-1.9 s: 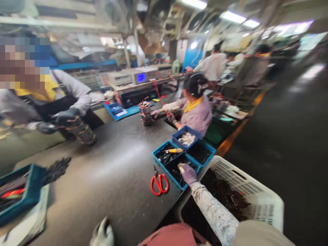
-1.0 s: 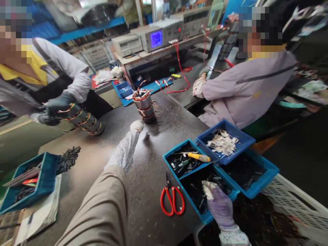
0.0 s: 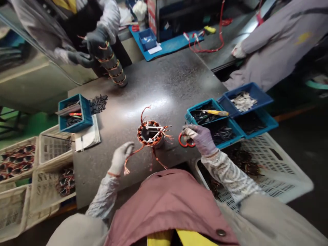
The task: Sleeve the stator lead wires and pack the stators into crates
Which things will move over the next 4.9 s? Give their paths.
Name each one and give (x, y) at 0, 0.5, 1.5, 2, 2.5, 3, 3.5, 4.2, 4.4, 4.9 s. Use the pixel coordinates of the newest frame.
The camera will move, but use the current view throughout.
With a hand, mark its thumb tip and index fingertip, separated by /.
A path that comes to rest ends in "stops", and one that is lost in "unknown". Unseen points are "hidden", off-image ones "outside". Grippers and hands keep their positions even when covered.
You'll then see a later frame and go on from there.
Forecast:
copper-wound stator: (151, 133) (155, 140) (146, 140) (149, 140) (150, 138) (152, 139) stops
black insulating sleeve: hidden hidden hidden hidden hidden (174, 135) (175, 134) (167, 136) stops
left hand: (134, 146)/(137, 143) (152, 134)/(156, 130) (149, 133)/(152, 130) (150, 136)/(152, 131) (147, 134)/(152, 132) (148, 134)/(152, 132) stops
right hand: (183, 128)/(183, 128) (167, 132)/(169, 131) (216, 130)/(213, 128) (213, 132)/(214, 133) unknown

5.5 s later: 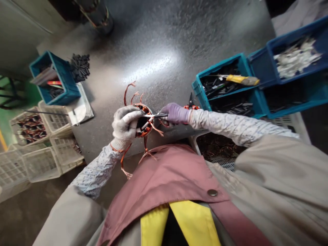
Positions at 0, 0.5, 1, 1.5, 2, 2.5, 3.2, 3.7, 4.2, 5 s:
copper-wound stator: (142, 120) (138, 120) (139, 121) (139, 119) (141, 119) (140, 119) (134, 126) (117, 137) (137, 123) (139, 122)
black insulating sleeve: hidden hidden hidden (192, 96) (161, 119) (160, 117) hidden hidden hidden hidden
left hand: (135, 117)/(140, 116) (133, 117)/(137, 115) (133, 117)/(139, 115) (132, 118)/(136, 117) (132, 117)/(134, 118) (131, 118)/(134, 118) (94, 112)/(93, 98) (126, 121)/(121, 104) (137, 115)/(136, 117) (143, 128)/(141, 127)
right hand: (158, 118)/(160, 122) (203, 81)/(202, 82) unknown

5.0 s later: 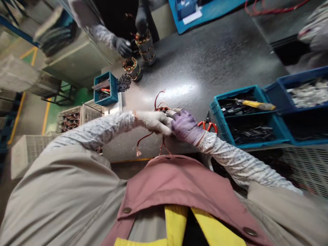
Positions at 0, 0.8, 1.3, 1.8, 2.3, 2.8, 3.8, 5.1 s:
copper-wound stator: (165, 120) (164, 120) (163, 119) (154, 114) (136, 128) (137, 133) (139, 129) (139, 129)
copper-wound stator: (169, 125) (169, 125) (169, 125) (169, 125) (167, 125) (166, 124) (166, 124) (151, 107)
black insulating sleeve: (182, 116) (182, 116) (182, 116) (157, 97) (137, 117) (139, 121) hidden hidden
black insulating sleeve: (183, 120) (183, 120) (183, 120) (183, 120) hidden hidden hidden (144, 97)
left hand: (166, 126)/(164, 126) (160, 127)/(160, 126) (163, 134)/(163, 132) (156, 127)/(158, 128) (146, 133)/(147, 133) (146, 130)/(148, 130) (167, 132)/(164, 128) (153, 108)/(154, 111)
right hand: (168, 127)/(166, 118) (166, 129)/(165, 119) (185, 108)/(175, 105) (179, 98)/(175, 100) (166, 119)/(164, 118) (165, 115)/(165, 113) (170, 132)/(169, 124) (181, 122)/(180, 121)

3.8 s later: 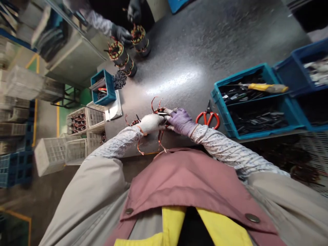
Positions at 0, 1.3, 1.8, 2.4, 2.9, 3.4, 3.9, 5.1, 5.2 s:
copper-wound stator: (162, 119) (144, 103) (139, 111) stops
black insulating sleeve: hidden (137, 93) (141, 101) stops
left hand: (163, 127)/(161, 123) (147, 103)/(149, 107) (143, 109)/(144, 110) (166, 117)/(168, 118) (167, 123)/(166, 124) (159, 128)/(161, 128) (161, 128)/(162, 128) (168, 131)/(167, 132) (170, 132)/(168, 134)
right hand: (167, 127)/(165, 118) (178, 115)/(177, 115) (164, 116)/(163, 116) (170, 119)/(171, 118) (171, 119)/(170, 120) (168, 129)/(165, 126) (167, 130)/(166, 129) (171, 132)/(169, 128) (169, 130)/(168, 128)

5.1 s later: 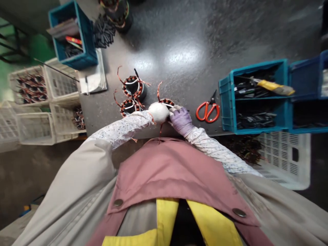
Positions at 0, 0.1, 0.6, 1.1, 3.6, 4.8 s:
copper-wound stator: (166, 111) (165, 111) (165, 112) (154, 110) (151, 111) (151, 111)
left hand: (167, 119)/(165, 119) (169, 120)/(166, 122) (160, 111)/(163, 104) (156, 108)/(156, 107) (182, 118)/(184, 112) (159, 136)/(162, 120)
right hand: (169, 119)/(167, 114) (168, 117)/(166, 114) (186, 93)/(178, 99) (160, 87)/(157, 94) outside (151, 122)/(159, 127)

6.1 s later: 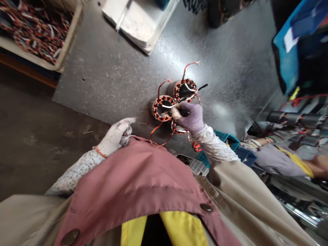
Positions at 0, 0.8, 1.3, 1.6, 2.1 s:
black and green pen: (177, 113) (200, 90) (194, 90) (235, 129) (217, 169)
left hand: (131, 122)/(135, 121) (122, 118)/(126, 118) (122, 117)/(126, 117) (164, 135)/(167, 121) (211, 171)/(211, 150)
right hand: (173, 110)/(175, 113) (199, 84)/(198, 90) (191, 88)/(194, 90) (236, 117)/(236, 123) (224, 165)/(218, 166)

